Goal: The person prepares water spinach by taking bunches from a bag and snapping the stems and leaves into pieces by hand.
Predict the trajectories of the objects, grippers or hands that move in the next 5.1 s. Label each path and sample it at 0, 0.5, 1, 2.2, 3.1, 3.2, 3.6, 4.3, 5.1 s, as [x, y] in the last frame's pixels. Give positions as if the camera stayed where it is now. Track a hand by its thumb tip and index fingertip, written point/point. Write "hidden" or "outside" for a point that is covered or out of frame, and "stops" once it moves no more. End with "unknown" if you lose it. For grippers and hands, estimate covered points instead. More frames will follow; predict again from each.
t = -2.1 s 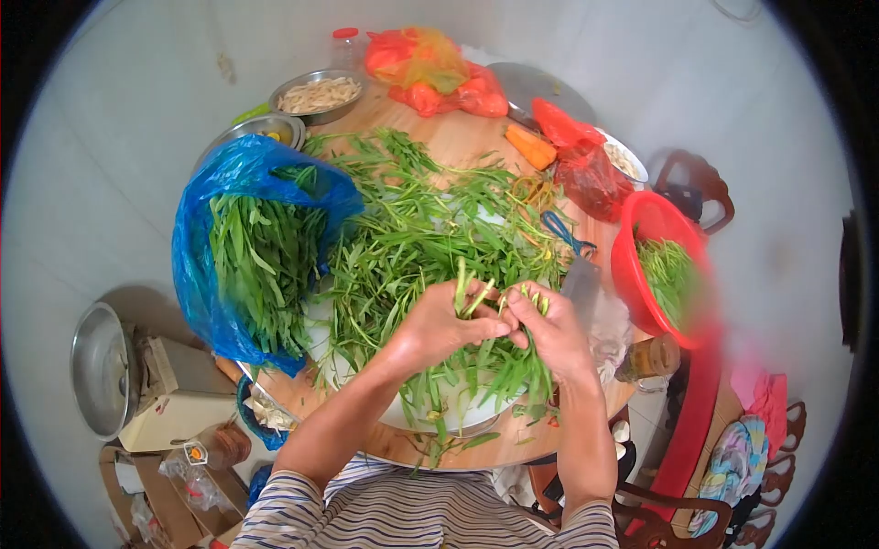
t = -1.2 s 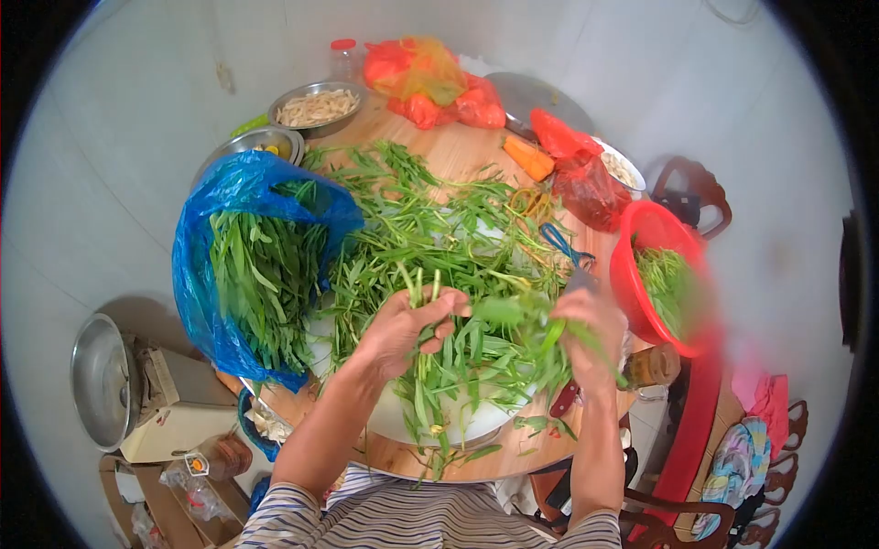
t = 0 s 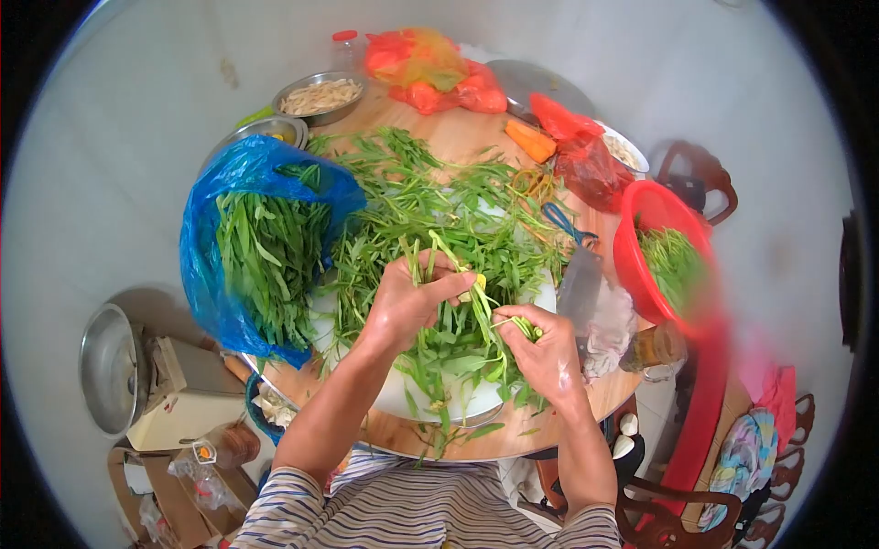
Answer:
bunch of long water spinach stalks: [450, 313] [460, 327] [388, 303] [483, 306] [493, 280] [460, 271] [434, 295] [435, 306] [449, 321]
handful of snapped water spinach sprigs: [519, 350] [519, 348] [575, 339] [554, 340] [584, 265] [594, 273] [509, 330] [497, 346] [515, 345]
left hand: [472, 275]/[459, 275] [488, 301]/[476, 290] [368, 248]/[383, 239] [500, 319]/[479, 314] [545, 263]/[531, 225] [490, 244]/[479, 210] [460, 266]/[451, 244] [455, 260]/[448, 255] [466, 275]/[453, 280]
right hand: [504, 326]/[498, 315] [509, 314]/[499, 317] [585, 281]/[579, 286] [538, 306]/[544, 301] [566, 215]/[556, 213] [572, 222]/[566, 213] [488, 303]/[491, 293] [483, 319]/[482, 319] [510, 312]/[512, 305]

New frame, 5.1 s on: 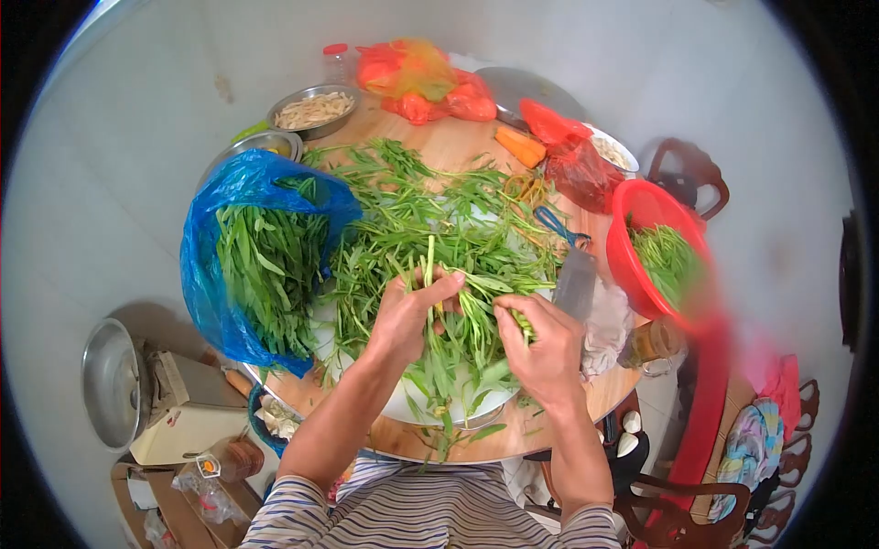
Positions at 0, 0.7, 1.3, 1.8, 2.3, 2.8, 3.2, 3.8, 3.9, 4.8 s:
bunch of long water spinach stalks: [446, 323] [444, 327] [444, 334] [420, 338] [407, 320] [426, 277] [418, 279] [399, 299] [403, 304] [357, 342]
handful of snapped water spinach sprigs: [511, 343] [529, 340] [498, 350] [532, 341] [539, 327] [571, 280] [523, 306] [495, 338] [484, 336] [517, 346]
left hand: [461, 277]/[449, 284] [464, 293]/[460, 295] [470, 300]/[463, 304] [432, 302]/[437, 301] [391, 281]/[402, 273] [455, 250]/[458, 222] [436, 239]/[429, 222] [404, 256]/[397, 244] [412, 263]/[403, 253] [354, 301]/[358, 291]
right hand: [505, 311]/[507, 304] [528, 288]/[520, 288] [486, 319]/[490, 310] [542, 304]/[530, 300] [532, 274]/[533, 287] [557, 235]/[561, 237] [486, 266]/[485, 258] [465, 306]/[463, 297] [459, 308]/[457, 298] [497, 277]/[489, 288]

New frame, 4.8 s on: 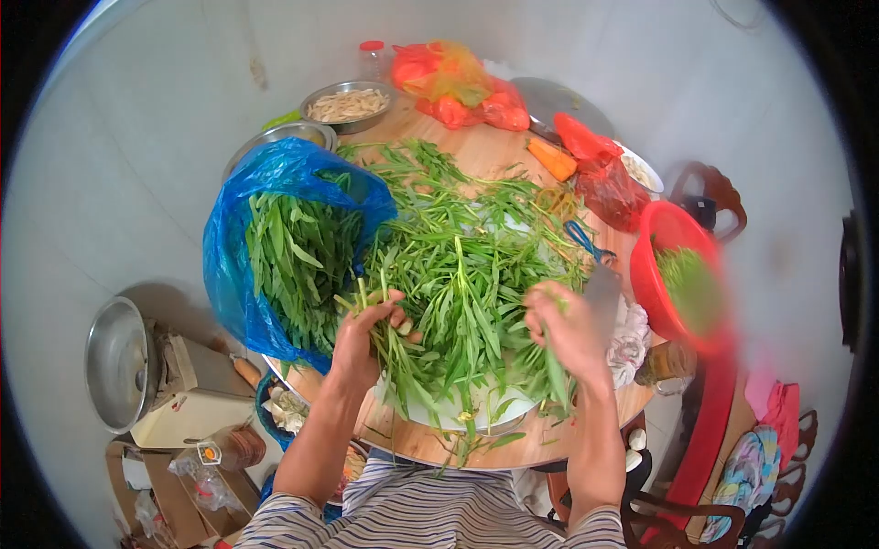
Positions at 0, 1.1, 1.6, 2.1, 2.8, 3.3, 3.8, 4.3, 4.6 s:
bunch of long water spinach stalks: [391, 343] [435, 317] [433, 327] [443, 330] [440, 342] [421, 339] [424, 346] [422, 351] [422, 360]
handful of snapped water spinach sprigs: [552, 357] [526, 353] [512, 355] [514, 356] [509, 358] [541, 353] [538, 367] [512, 367] [504, 372]
left hand: [392, 302]/[396, 291] [450, 281]/[441, 270] [453, 292]/[444, 287] [462, 299]/[459, 291] [464, 314]/[450, 295] [420, 315]/[404, 301] [421, 322]/[407, 309] [423, 325]/[410, 317] [419, 350]/[418, 340]
right hand: [539, 288]/[528, 298] [499, 327]/[498, 322] [477, 338]/[476, 343] [481, 339]/[478, 351] [504, 330]/[501, 329] [563, 308]/[545, 307] [514, 347]/[514, 332] [495, 345]/[500, 335] [489, 346]/[492, 338]

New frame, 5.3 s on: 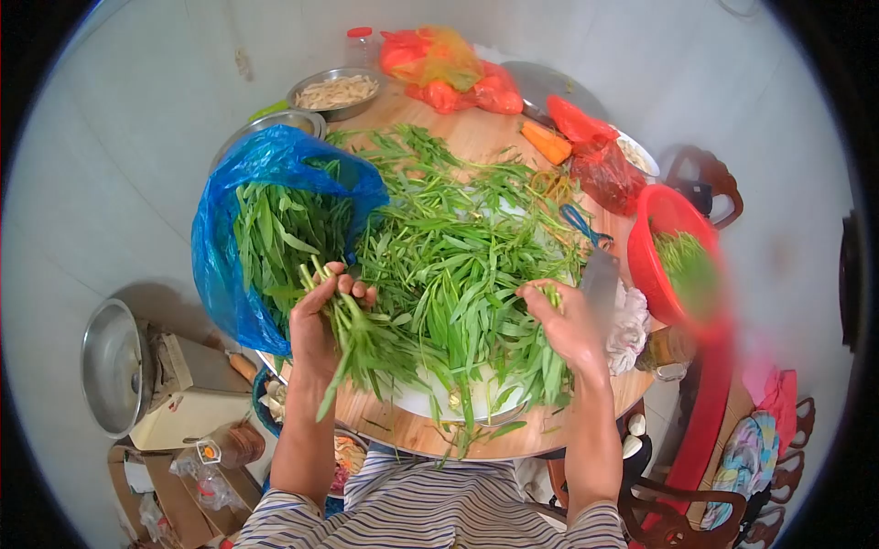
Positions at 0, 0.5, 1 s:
bunch of long water spinach stalks: [357, 334] [382, 322] [447, 322]
handful of snapped water spinach sprigs: [547, 340] [528, 335] [526, 352]
left hand: [330, 275]/[337, 265] [396, 276]/[386, 278] [479, 287]/[472, 275]
right hand: [530, 288]/[524, 296] [499, 298]/[502, 298] [496, 330]/[496, 332]

